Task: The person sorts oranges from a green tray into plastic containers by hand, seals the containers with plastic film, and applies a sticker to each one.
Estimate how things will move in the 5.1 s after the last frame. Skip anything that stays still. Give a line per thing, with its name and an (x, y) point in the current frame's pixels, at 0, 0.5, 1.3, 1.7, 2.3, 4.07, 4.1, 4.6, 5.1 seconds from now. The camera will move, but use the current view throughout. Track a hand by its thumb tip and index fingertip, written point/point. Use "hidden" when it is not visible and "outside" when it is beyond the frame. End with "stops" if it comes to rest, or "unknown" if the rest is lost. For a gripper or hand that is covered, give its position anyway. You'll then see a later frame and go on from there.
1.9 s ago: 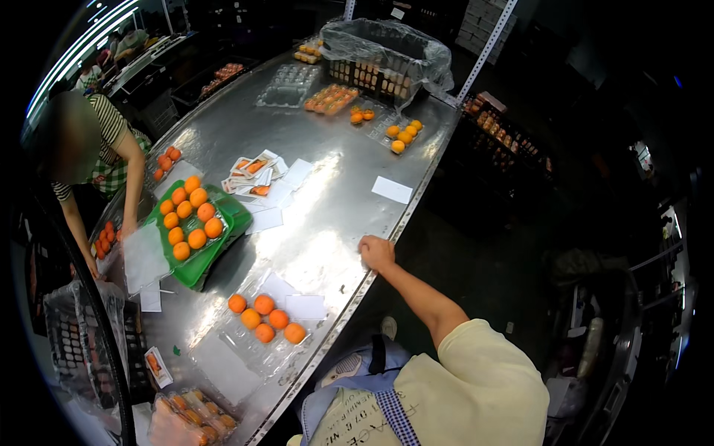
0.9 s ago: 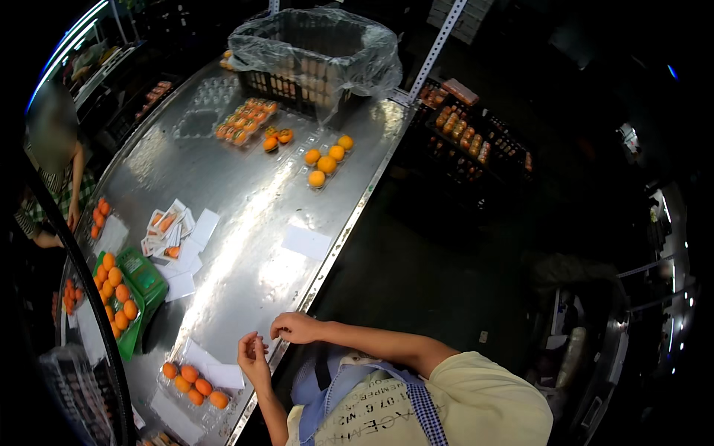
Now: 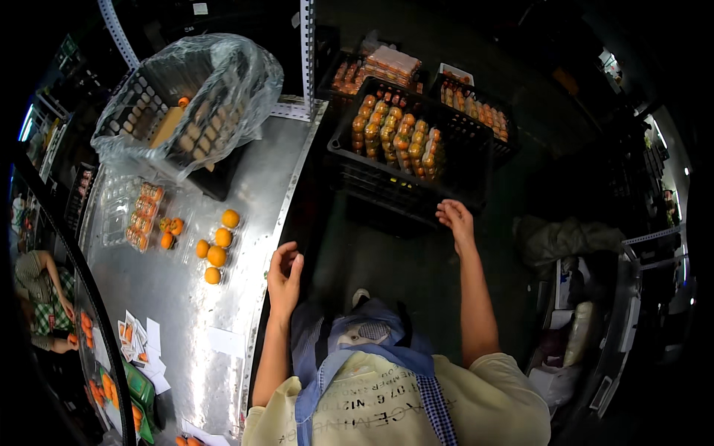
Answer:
clear plastic clamshell of orange fruit: (144, 215) (144, 215) (144, 215) (144, 215) (151, 210) (195, 377) (195, 377) (189, 374) (184, 388)
left hand: (301, 256)/(294, 244) (334, 162)/(314, 149) (307, 233)/(291, 223) (249, 330)/(239, 328) (254, 342)/(242, 341) (248, 392)/(241, 391) (246, 391)/(239, 391) (231, 386)/(228, 387) (232, 395)/(230, 398)
right hand: (447, 203)/(443, 200) (446, 155)/(452, 162) (418, 126)/(419, 118) (227, 226)/(221, 218) (153, 220)/(166, 219) (233, 393)/(225, 400) (232, 393)/(225, 400) (224, 397)/(218, 401) (165, 380)/(160, 388)

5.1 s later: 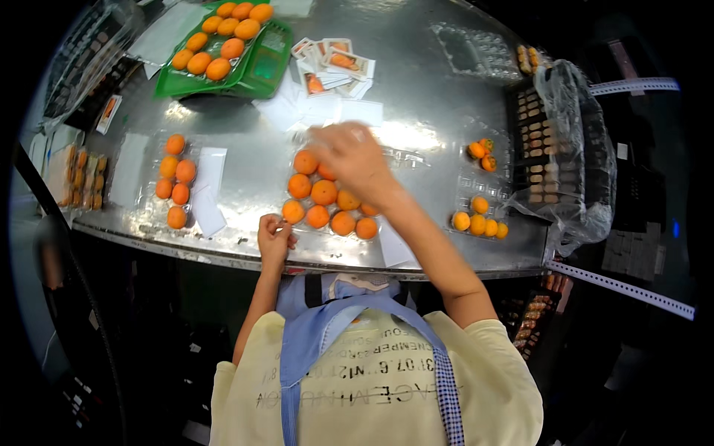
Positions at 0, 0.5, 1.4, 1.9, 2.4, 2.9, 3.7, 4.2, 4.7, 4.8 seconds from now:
clear plastic clamshell of orange fruit: (335, 195) (337, 200) (361, 211) stops
orange persimmon: (324, 193) (324, 193) (324, 193) (324, 193) (344, 212) (344, 218) (335, 224) (343, 221) (331, 230) (331, 231)
left hand: (288, 224)/(280, 219) (297, 244)/(287, 215) (312, 250)/(305, 220) (295, 241)/(292, 221) (301, 235)/(301, 216) (327, 230)/(326, 209) (351, 245)/(335, 200) (347, 251)/(339, 201) (346, 229)/(340, 210) (339, 222)/(338, 212)
right hand: (333, 155)/(315, 145) (399, 148)/(399, 133) (412, 202)/(418, 189) (349, 222)/(357, 200) (352, 226)/(357, 203) (348, 233)/(360, 208) (361, 225)/(360, 204) (345, 243)/(354, 205) (341, 246)/(343, 214) (339, 248)/(341, 217)

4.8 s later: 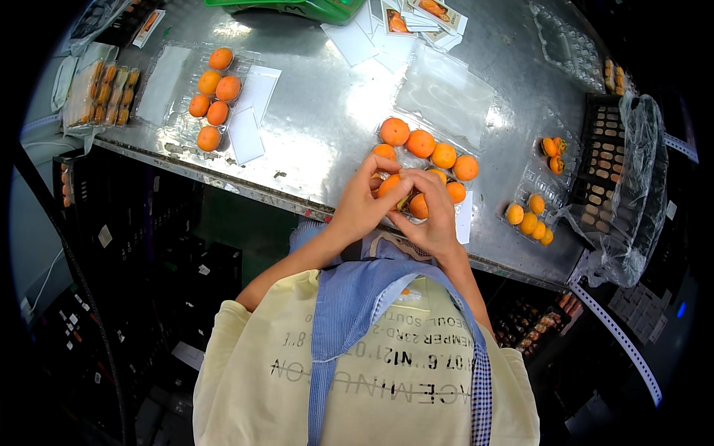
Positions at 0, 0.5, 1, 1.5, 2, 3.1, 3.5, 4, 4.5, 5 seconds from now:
orange persimmon: (393, 191) (399, 192) (393, 185) (361, 150) outside outside stops
left hand: (400, 181)/(399, 168) (388, 166)/(405, 180) (395, 178)/(395, 169) (312, 147)/(323, 136) (266, 157)/(268, 152) (266, 166)/(267, 161) (262, 162)/(262, 157) (253, 69)/(255, 62) outside outside
right hand: (392, 208)/(405, 176) (393, 209)/(410, 175) (390, 203)/(402, 169) (350, 166)/(367, 131) outside (371, 128)/(366, 121) (349, 187)/(345, 180) (343, 179)/(337, 172) (334, 176)/(330, 170) (332, 175)/(330, 172)

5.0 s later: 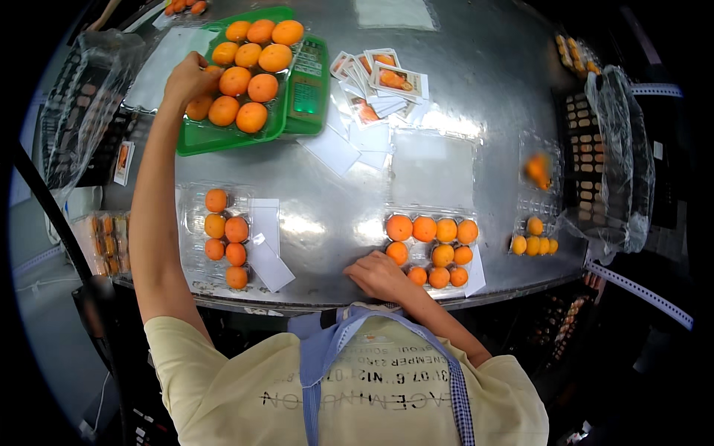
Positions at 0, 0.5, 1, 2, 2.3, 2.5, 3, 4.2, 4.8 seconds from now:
orange persimmon: (211, 76) (211, 88) (395, 247) hidden hidden hidden (440, 256) (399, 274) (390, 264)
orange persimmon: (466, 231) (466, 231) (466, 231) (463, 229) (462, 228) (482, 231) (486, 246) stops
left hand: (218, 70)/(201, 65) (215, 92)/(198, 62) (371, 257)/(360, 224) (346, 264)/(345, 253) (345, 263)/(343, 250) (348, 263)/(347, 251) (403, 290)/(406, 249) (403, 292)/(404, 259) (385, 265)/(391, 244)
right hand: (353, 275)/(351, 272) (354, 271)/(352, 256) (384, 258)/(400, 229) (463, 242)/(474, 220) (461, 239)/(470, 214) (480, 243)/(484, 219) (462, 268)/(434, 240) (417, 260)/(397, 262) (414, 262)/(409, 259)

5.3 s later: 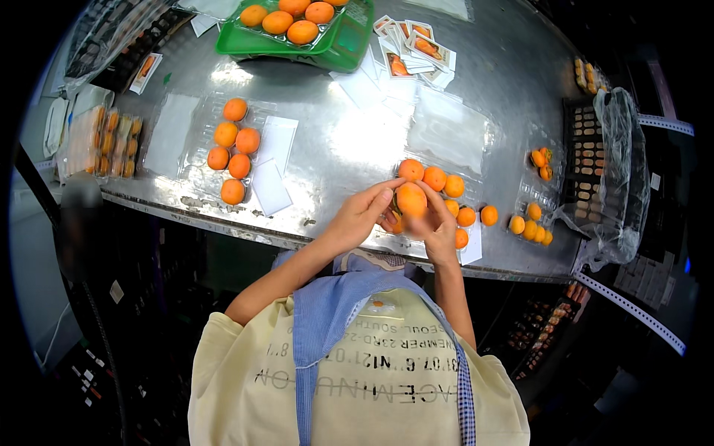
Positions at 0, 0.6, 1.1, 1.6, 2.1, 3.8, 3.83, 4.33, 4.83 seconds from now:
orange persimmon: (411, 201) (334, 189) (210, 186) (196, 166) (201, 153) stops
orange persimmon: (435, 178) (435, 178) (435, 178) (435, 178) (435, 178) (410, 196) (407, 196) (606, 177) hidden
left hand: (391, 193)/(402, 183) (340, 203)/(328, 170) (219, 195)/(202, 174) (206, 176)/(189, 157) (209, 158)/(195, 142) (387, 217)/(394, 177) (388, 219)/(396, 177) (358, 206)/(362, 179) (355, 212)/(360, 194)
right hand: (406, 218)/(418, 180) (375, 218)/(384, 180) (382, 211)/(379, 194) (383, 213)/(379, 202) (382, 214)/(379, 205) (411, 213)/(417, 174) (408, 213)/(413, 175) (615, 189)/(605, 170) (422, 189)/(424, 161)

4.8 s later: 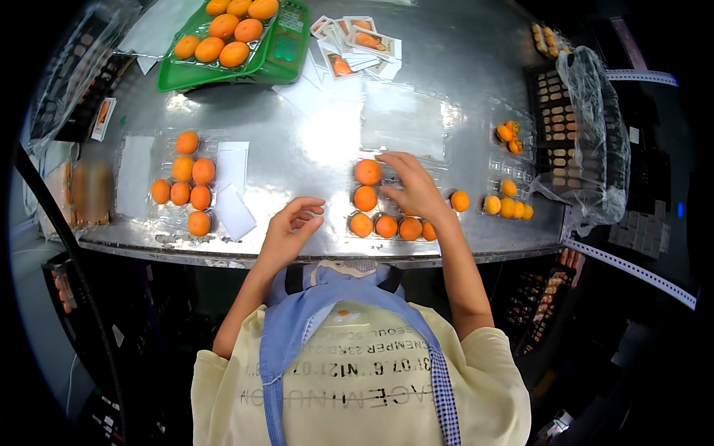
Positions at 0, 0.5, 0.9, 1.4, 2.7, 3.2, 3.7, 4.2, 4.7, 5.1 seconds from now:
clear plastic clamshell of orange fruit: (399, 201) (399, 201) (399, 201) (399, 201) (399, 201) (399, 201) (399, 201) (399, 201) (397, 201) (384, 198)
orange persimmon: (367, 172) (372, 172) (368, 190) (350, 202) (335, 203) (346, 206) (359, 212) (642, 160) hidden hidden
left hand: (319, 223)/(321, 203) (331, 219)/(334, 203) (354, 222)/(345, 177) (356, 227)/(350, 179) (353, 219)/(334, 184) (356, 225)/(350, 185) (362, 235)/(362, 189) (337, 216)/(334, 194) (337, 217)/(337, 211) (328, 214)/(329, 209)
right hand: (385, 187)/(381, 158) (381, 183)/(376, 158) (382, 202)/(372, 170) (378, 194)/(351, 201) (356, 204)/(352, 192) (352, 212)/(350, 188) (367, 204)/(360, 193) (645, 178)/(624, 147) (448, 182)/(442, 174) (391, 205)/(389, 183)

